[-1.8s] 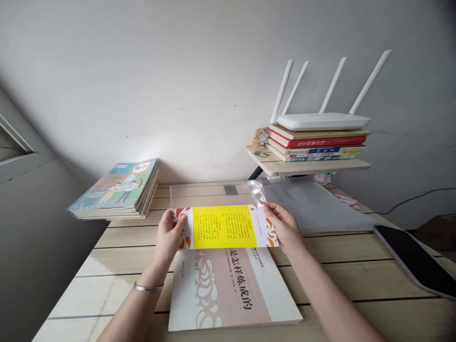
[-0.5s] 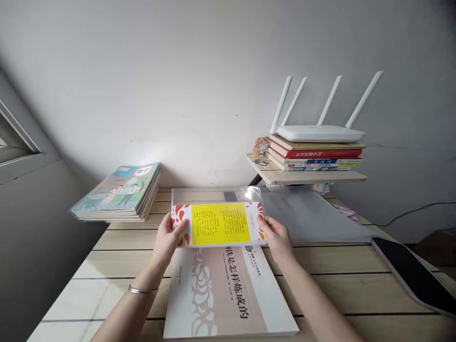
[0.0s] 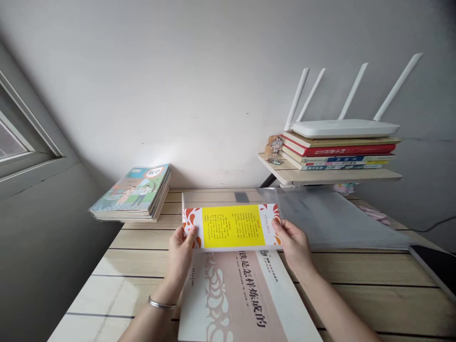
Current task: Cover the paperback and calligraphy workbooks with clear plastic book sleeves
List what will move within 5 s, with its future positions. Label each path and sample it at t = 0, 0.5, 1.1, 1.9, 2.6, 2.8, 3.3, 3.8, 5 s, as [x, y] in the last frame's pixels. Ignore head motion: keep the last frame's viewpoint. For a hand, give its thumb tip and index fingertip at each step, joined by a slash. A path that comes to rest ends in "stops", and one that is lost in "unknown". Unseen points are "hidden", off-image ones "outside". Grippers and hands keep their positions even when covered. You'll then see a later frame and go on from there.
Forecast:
clear plastic book sleeve: [229, 200] [230, 201] [232, 201] [230, 202] [230, 201] [231, 202] [232, 204] [230, 206] [231, 211]
left hand: [198, 226]/[197, 228] [194, 226]/[193, 234] [192, 226]/[193, 234] [193, 225]/[192, 236] [192, 225]/[193, 232] [191, 226]/[193, 232] [190, 222]/[194, 231] stops
right hand: [272, 223]/[275, 231] [273, 223]/[273, 229] [274, 224]/[274, 230] [274, 224]/[270, 226] [272, 225]/[267, 221] [272, 225]/[266, 221] [273, 224]/[266, 218] [273, 223]/[267, 223] [271, 222]/[264, 218]

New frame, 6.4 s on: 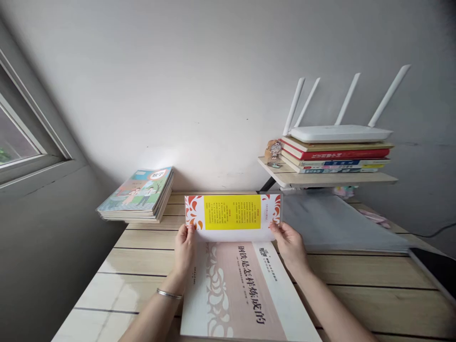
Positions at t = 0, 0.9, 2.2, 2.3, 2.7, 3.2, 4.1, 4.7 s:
yellow paperback book: [241, 266] [242, 271] [235, 287] [237, 285] [238, 286] [234, 293] [224, 234] [229, 231]
clear plastic book sleeve: [233, 213] [237, 219] [235, 287] [237, 285] [238, 286] [234, 293] [224, 234] [229, 231]
left hand: [193, 224]/[197, 226] [196, 232]/[195, 231] [214, 281]/[220, 263] [216, 271]/[221, 257] [232, 255]/[227, 244] [234, 269]/[227, 252] [200, 218]/[195, 216] [207, 221]/[206, 223]
right hand: [270, 223]/[266, 222] [273, 231]/[269, 228] [283, 319]/[273, 283] [291, 316]/[285, 285] [296, 309]/[293, 294] [290, 311]/[285, 306] [242, 221]/[241, 228] [243, 217]/[238, 220]

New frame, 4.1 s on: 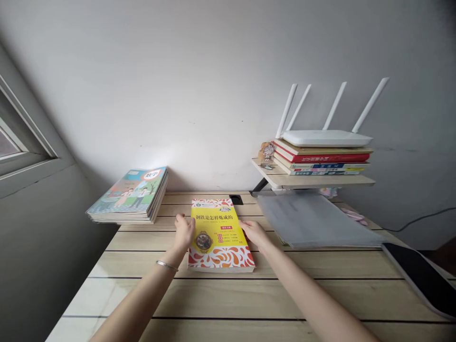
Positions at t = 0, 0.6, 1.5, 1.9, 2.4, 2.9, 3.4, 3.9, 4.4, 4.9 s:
left hand: [195, 219]/[189, 216] [201, 221]/[200, 223] [229, 246]/[225, 227] [199, 236]/[198, 225] [201, 229]/[191, 223] [194, 230]/[189, 221] [228, 238]/[222, 223] [208, 235]/[202, 221] [209, 235]/[202, 221] [202, 221]/[197, 225]
right hand: [235, 221]/[235, 227] [237, 217]/[231, 220] [242, 223]/[237, 213] [243, 226]/[237, 217] [244, 231]/[239, 227] [243, 232]/[238, 222] [242, 232]/[235, 227] [222, 233]/[217, 222] [235, 212]/[237, 207] [236, 228]/[238, 228]

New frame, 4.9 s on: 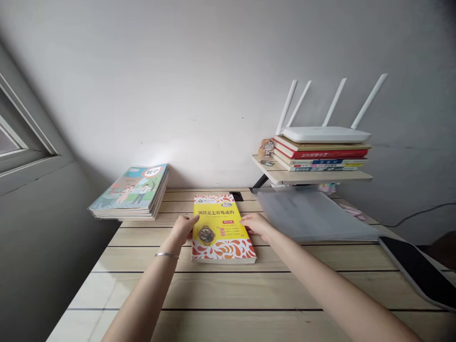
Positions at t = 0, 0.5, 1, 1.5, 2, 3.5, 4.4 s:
yellow paperback book: [221, 228] [222, 226] [223, 224] [231, 201] [219, 223] [223, 236] [222, 236]
clear plastic book sleeve: [221, 228] [222, 226] [223, 224] [231, 201] [219, 223] [223, 231] [218, 201]
left hand: [203, 217]/[198, 221] [209, 221]/[203, 218] [205, 223]/[204, 214] [199, 220]/[197, 218] [179, 218]/[180, 218] [189, 257]/[197, 239] [195, 201]/[190, 199]
right hand: [237, 223]/[238, 223] [236, 225]/[238, 224] [243, 219]/[237, 219] [232, 194]/[235, 191] [233, 236]/[221, 236] [249, 244]/[241, 245] [257, 267]/[246, 252]

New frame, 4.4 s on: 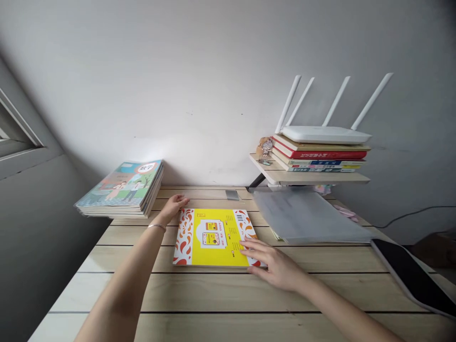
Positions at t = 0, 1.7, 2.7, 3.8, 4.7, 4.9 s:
yellow paperback book: [216, 236] [221, 231] [221, 262] [220, 267] [220, 264] [219, 259]
clear plastic book sleeve: [214, 199] [244, 192] [236, 198] [206, 203] [208, 202] [201, 196]
left hand: [189, 199]/[185, 197] [190, 246]/[185, 241] [179, 215]/[178, 218] [180, 206]/[187, 199] [188, 223]/[190, 203] [188, 218]/[187, 199]
right hand: [251, 268]/[240, 253] [255, 202]/[254, 206] [252, 212]/[259, 197] [193, 259]/[192, 227] [192, 243]/[190, 221] [214, 221]/[213, 205]

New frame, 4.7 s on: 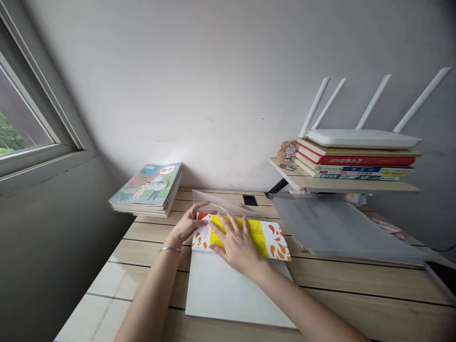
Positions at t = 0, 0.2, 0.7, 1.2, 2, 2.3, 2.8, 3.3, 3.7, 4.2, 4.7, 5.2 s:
yellow paperback book: [239, 268] [239, 263] [241, 263] [242, 264] [244, 264] [244, 266] [243, 265] [244, 267] [246, 270] [247, 272] stops
left hand: [208, 224]/[208, 205] [207, 219]/[206, 200] [207, 218]/[206, 198] [209, 214]/[202, 209] [207, 216]/[198, 211] [206, 220]/[197, 211] [205, 220]/[196, 210] [206, 222]/[195, 209] [208, 224]/[197, 208] [208, 226]/[199, 208] [203, 221]/[198, 210] [205, 223]/[201, 211]
right hand: [211, 244]/[209, 222] [233, 224]/[233, 207] [260, 215]/[259, 206] [268, 214]/[267, 207] [269, 219]/[269, 220] [269, 221]/[269, 219] [269, 219]/[271, 222] [268, 227]/[276, 221] [269, 243]/[270, 235] [268, 245]/[263, 234] [267, 239]/[261, 226] [248, 249]/[233, 232]

